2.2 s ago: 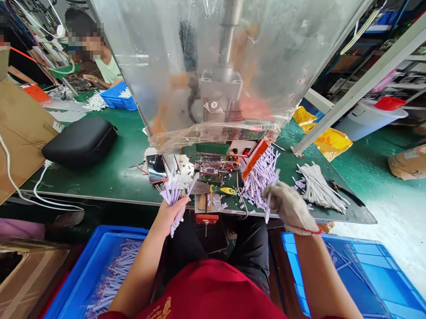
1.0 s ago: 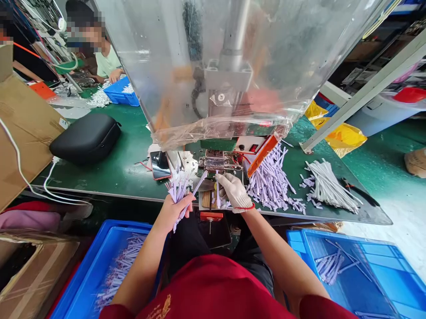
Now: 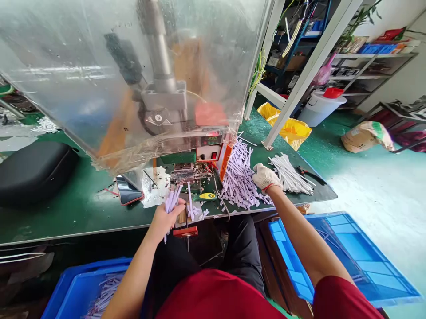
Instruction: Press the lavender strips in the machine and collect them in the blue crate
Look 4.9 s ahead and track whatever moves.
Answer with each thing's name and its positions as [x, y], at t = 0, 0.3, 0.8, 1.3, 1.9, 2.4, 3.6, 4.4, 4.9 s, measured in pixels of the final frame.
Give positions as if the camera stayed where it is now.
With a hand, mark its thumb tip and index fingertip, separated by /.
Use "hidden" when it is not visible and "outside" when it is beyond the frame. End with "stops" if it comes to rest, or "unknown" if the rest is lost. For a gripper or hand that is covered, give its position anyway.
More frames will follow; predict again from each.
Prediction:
bunch of lavender strips: [170, 204] [180, 198] [154, 212] [153, 221] [137, 227] [141, 227] [177, 197] [140, 222] [147, 221]
lavender strip: [190, 200] [188, 197] [169, 205] [168, 216] [153, 221] [160, 216] hidden hidden hidden
lavender strip: hidden hidden hidden [211, 205] [185, 200] [184, 202] [185, 197] [155, 211] [167, 210]
lavender strip: hidden hidden hidden hidden hidden hidden [257, 170] [186, 199] [184, 201]
left hand: [184, 203]/[182, 203] [189, 199]/[187, 207] [169, 213]/[168, 222] [166, 220]/[165, 229] [151, 220]/[155, 229] [158, 221]/[159, 229] [186, 198]/[183, 207] [154, 215]/[158, 226] [163, 219]/[163, 228]
right hand: [256, 176]/[255, 170] [254, 179]/[255, 181] [241, 176]/[242, 173] [207, 198]/[212, 205] [183, 191]/[188, 197] [182, 188]/[188, 196] [255, 175]/[255, 172] [184, 193]/[190, 199] [184, 189]/[189, 195]

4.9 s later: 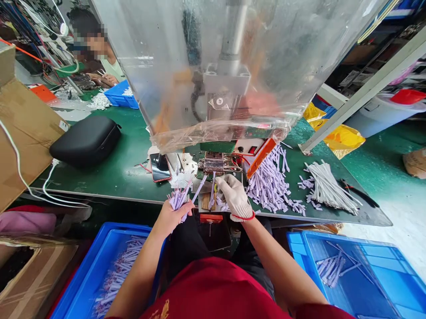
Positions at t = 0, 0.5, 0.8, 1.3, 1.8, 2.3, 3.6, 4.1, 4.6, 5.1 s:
bunch of lavender strips: [178, 200] [185, 201] [186, 190] [200, 185] [173, 196] [167, 200] [192, 198] [192, 188] [199, 184] [173, 198]
lavender strip: [212, 190] [213, 189] [213, 189] [210, 186] [187, 188] [181, 195] hidden hidden hidden hidden
lavender strip: hidden hidden hidden hidden [274, 196] [212, 191] [211, 188] [211, 188] [207, 185] [185, 193]
lavender strip: hidden hidden hidden hidden hidden hidden hidden hidden [294, 164] [214, 191]
left hand: [193, 202]/[191, 210] [199, 206]/[194, 214] [199, 193]/[196, 198] [210, 188]/[208, 196] [186, 194]/[186, 202] [181, 196]/[182, 204] [201, 205]/[194, 214] [207, 191]/[203, 189] [208, 188]/[208, 196] [187, 196]/[187, 204]

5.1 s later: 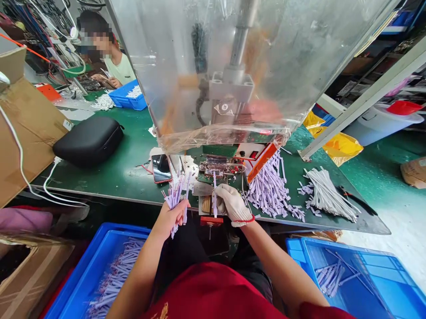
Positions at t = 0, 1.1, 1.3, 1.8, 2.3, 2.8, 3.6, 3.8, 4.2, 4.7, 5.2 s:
bunch of lavender strips: [174, 199] [195, 204] [189, 204] [200, 191] [192, 191] [174, 199] [177, 199] [183, 202] [196, 203] [197, 189] [191, 192]
lavender strip: [215, 194] [211, 190] [211, 190] [211, 190] [202, 189] [184, 197] [188, 195] [196, 196] hidden hidden hidden
lavender strip: hidden hidden hidden hidden [301, 175] [215, 195] [212, 194] [211, 194] [212, 191] [212, 191] [200, 190]
left hand: [188, 198]/[188, 206] [202, 211]/[196, 218] [199, 209]/[189, 221] [210, 191]/[211, 192] [201, 194]/[201, 202] [186, 199]/[188, 205] [189, 202]/[190, 209] [195, 205]/[194, 214] [203, 210]/[198, 220] [205, 191]/[206, 198] [199, 196]/[199, 203]
right hand: [214, 189]/[216, 195] [210, 188]/[211, 195] [252, 177]/[248, 183] [289, 175]/[290, 171] [295, 178]/[293, 184] [214, 187]/[218, 196] [212, 182]/[215, 192] [213, 182]/[215, 188] [244, 181]/[242, 190] [271, 177]/[271, 177] unknown

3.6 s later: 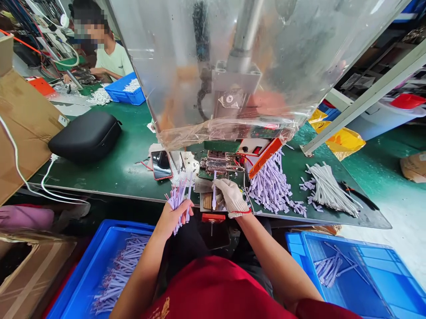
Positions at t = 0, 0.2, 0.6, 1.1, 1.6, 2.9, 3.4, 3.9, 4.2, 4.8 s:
bunch of lavender strips: [178, 196] [185, 199] [198, 201] [198, 186] [192, 188] [180, 198] [192, 199] [196, 191] [202, 187] [175, 194]
lavender strip: [214, 191] [213, 190] [214, 188] [214, 188] [202, 187] [192, 194] hidden hidden hidden hidden
lavender strip: hidden hidden hidden hidden hidden [215, 190] [212, 189] [212, 189] [212, 185] [186, 191]
lavender strip: hidden hidden hidden hidden hidden hidden hidden hidden [281, 176] [216, 189]
left hand: [190, 199]/[192, 206] [197, 202]/[196, 211] [205, 208]/[200, 217] [207, 187]/[208, 195] [201, 193]/[200, 200] [192, 200]/[192, 210] [204, 206]/[196, 216] [209, 193]/[207, 189] [211, 192]/[205, 201] [187, 193]/[187, 201]
right hand: [215, 179]/[217, 188] [216, 179]/[217, 185] [247, 178]/[245, 187] [274, 173]/[273, 173] unknown

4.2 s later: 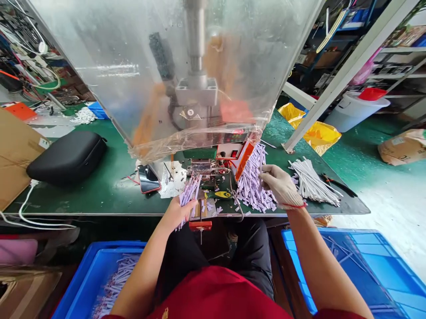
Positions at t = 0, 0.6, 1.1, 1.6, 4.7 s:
bunch of lavender strips: [188, 195] [161, 206] [160, 209] [178, 209] hidden
lavender strip: [197, 192] [171, 202] [170, 203] hidden hidden
lavender strip: [262, 175] [202, 196] [199, 196] [196, 195] hidden
left hand: [197, 200]/[193, 209] [173, 204]/[174, 211] [172, 207]/[173, 215] [188, 214]/[183, 221] unknown
right hand: [260, 175]/[260, 175] [201, 192]/[205, 199] [199, 189]/[202, 197] [196, 192]/[197, 197] [261, 311]/[258, 311]

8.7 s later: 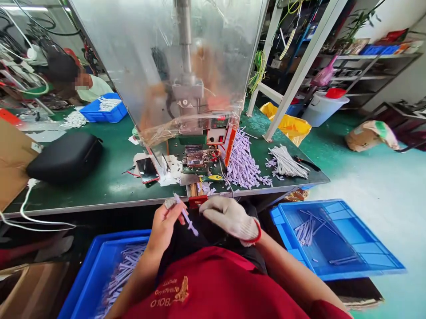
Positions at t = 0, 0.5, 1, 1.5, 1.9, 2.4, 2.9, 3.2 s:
yellow-handled scraper: [208, 178] [208, 180] [219, 178] [207, 173] [229, 184] [235, 194] [223, 174] [215, 171]
small clear syringe with lavender plunger: [184, 214] [162, 197] [165, 193] [164, 197] [164, 196] stops
left hand: [181, 203]/[184, 207] [160, 186]/[161, 190] [170, 193]/[171, 193] [171, 196]/[170, 196] unknown
right hand: [206, 208]/[201, 209] [214, 181]/[213, 179] [223, 191]/[225, 182] [212, 184]/[214, 172] [240, 197]/[236, 184] [253, 196]/[244, 189] [232, 183]/[231, 172] [219, 175]/[222, 167]

